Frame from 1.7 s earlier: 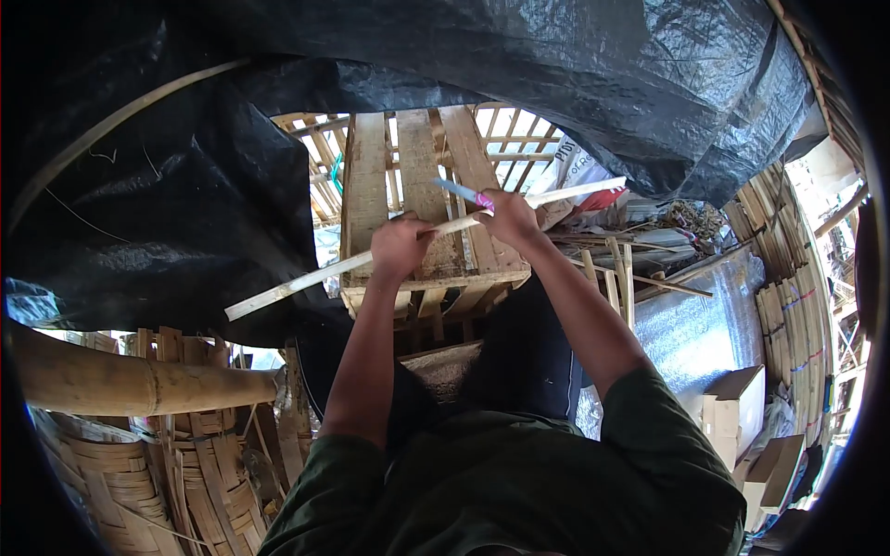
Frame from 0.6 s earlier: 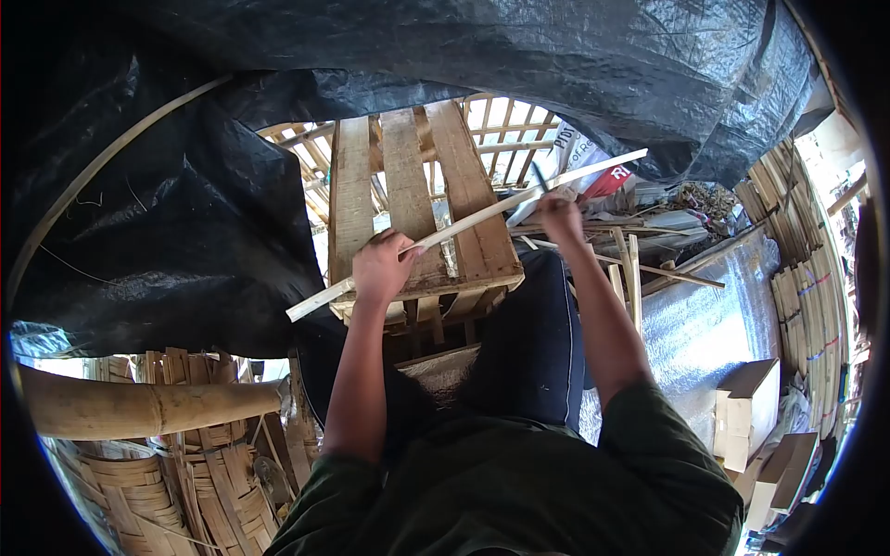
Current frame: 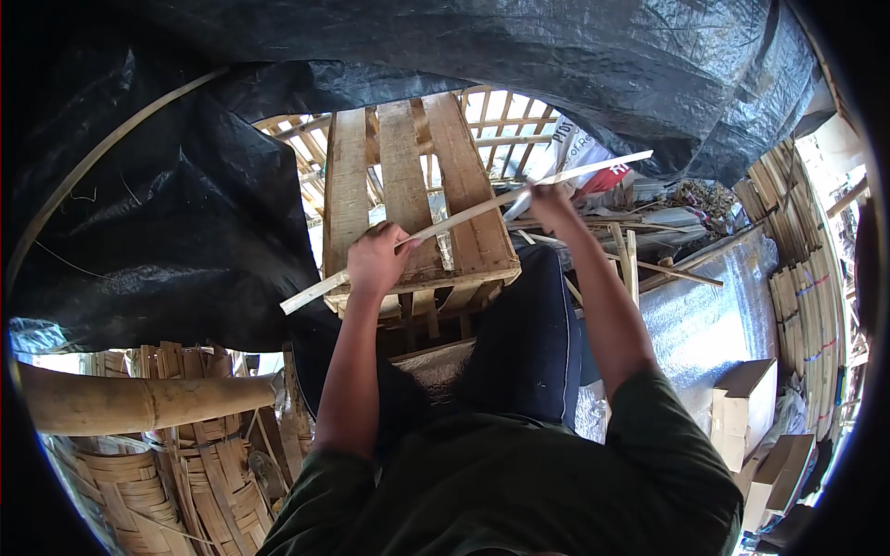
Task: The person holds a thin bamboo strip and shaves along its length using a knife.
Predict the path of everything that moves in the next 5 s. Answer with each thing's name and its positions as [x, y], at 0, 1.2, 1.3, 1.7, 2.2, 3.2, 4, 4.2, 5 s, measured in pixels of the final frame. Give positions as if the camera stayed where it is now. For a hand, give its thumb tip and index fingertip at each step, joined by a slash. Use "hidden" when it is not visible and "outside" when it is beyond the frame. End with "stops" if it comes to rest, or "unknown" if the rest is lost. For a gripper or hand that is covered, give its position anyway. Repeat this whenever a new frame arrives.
thin bamboo strip: [473, 211] [462, 217] [459, 217] [462, 218] [459, 217] [458, 220] [457, 219] [456, 219] [462, 215]
right hand: [539, 177]/[535, 195] [534, 184]/[533, 196] [528, 186]/[528, 204] [525, 184]/[527, 204] [526, 189]/[529, 202] [521, 189]/[527, 207] [525, 189]/[530, 201] [523, 197]/[517, 211] [536, 194]/[535, 209]

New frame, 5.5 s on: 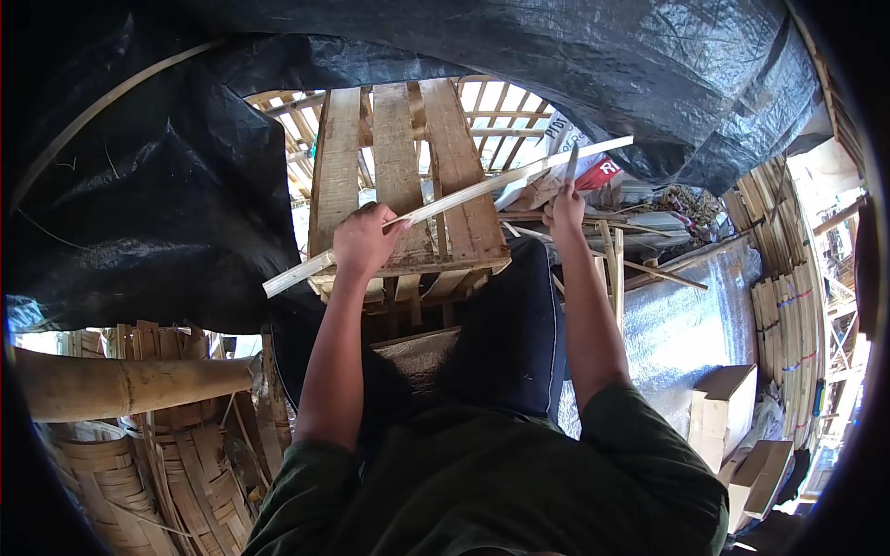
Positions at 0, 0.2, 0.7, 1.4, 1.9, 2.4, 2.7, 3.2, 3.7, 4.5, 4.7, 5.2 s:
knife with pink handle: [570, 172] [555, 179] [574, 172] [529, 187] [509, 185] [507, 181] [505, 179] [501, 180] [539, 167] [506, 180] [490, 181] [529, 173]
right hand: [541, 183]/[536, 197] [533, 188]/[527, 202] [558, 177]/[552, 195] [529, 185]/[530, 205] [519, 191]/[523, 209] [512, 186]/[514, 205] [518, 182]/[518, 199] [515, 181]/[515, 198] [526, 179]/[526, 192] [516, 179]/[521, 197] [509, 182]/[514, 203] [516, 177]/[524, 202]

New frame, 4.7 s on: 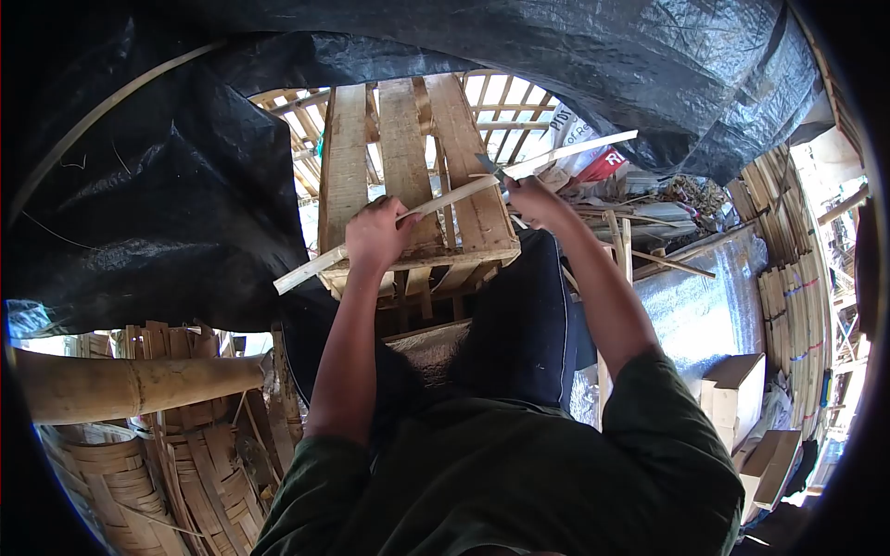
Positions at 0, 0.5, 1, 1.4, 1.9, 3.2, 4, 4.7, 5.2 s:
thin bamboo strip: [462, 192] [465, 190] [465, 192] [476, 183] [493, 182] [507, 177] stops
knife with pink handle: [498, 172] [536, 164] [516, 155] [547, 151] [554, 153] [559, 165] [555, 168] [543, 170] [563, 170]
left hand: [417, 218]/[399, 219] [420, 215]/[400, 216] [417, 216]/[402, 215] [411, 207]/[401, 204] [416, 208]/[411, 203] [438, 200]/[429, 197] stops
right hand: [516, 174]/[522, 194] [524, 169]/[532, 193] [508, 161]/[506, 182] [531, 159]/[535, 167] [554, 154]/[548, 171] [551, 168]/[548, 189] [561, 168]/[568, 179] [553, 168]/[555, 185] [549, 171]/[554, 187]

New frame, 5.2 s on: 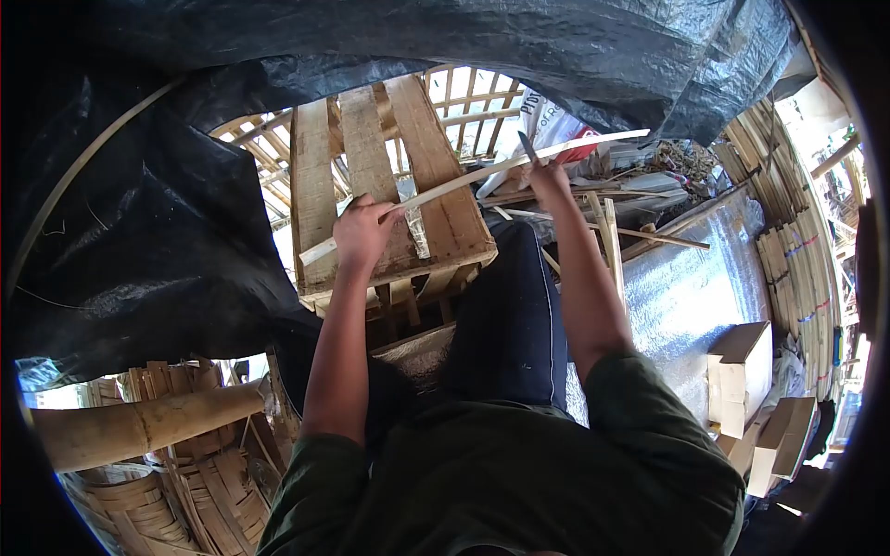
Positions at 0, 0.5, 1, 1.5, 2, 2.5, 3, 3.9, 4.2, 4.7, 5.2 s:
knife with pink handle: [533, 157] [505, 159] [500, 163] [552, 146] [509, 159] [549, 159] [521, 151] [554, 150] [537, 145] [482, 170] [493, 168]
right hand: [518, 161]/[526, 176] [512, 161]/[517, 181] [506, 168]/[512, 182] [537, 159]/[532, 172] [523, 164]/[519, 182] [521, 166]/[518, 179] [532, 159]/[522, 180] [543, 157]/[535, 171] [527, 161]/[519, 174] [503, 172]/[502, 190] [494, 173]/[495, 194]

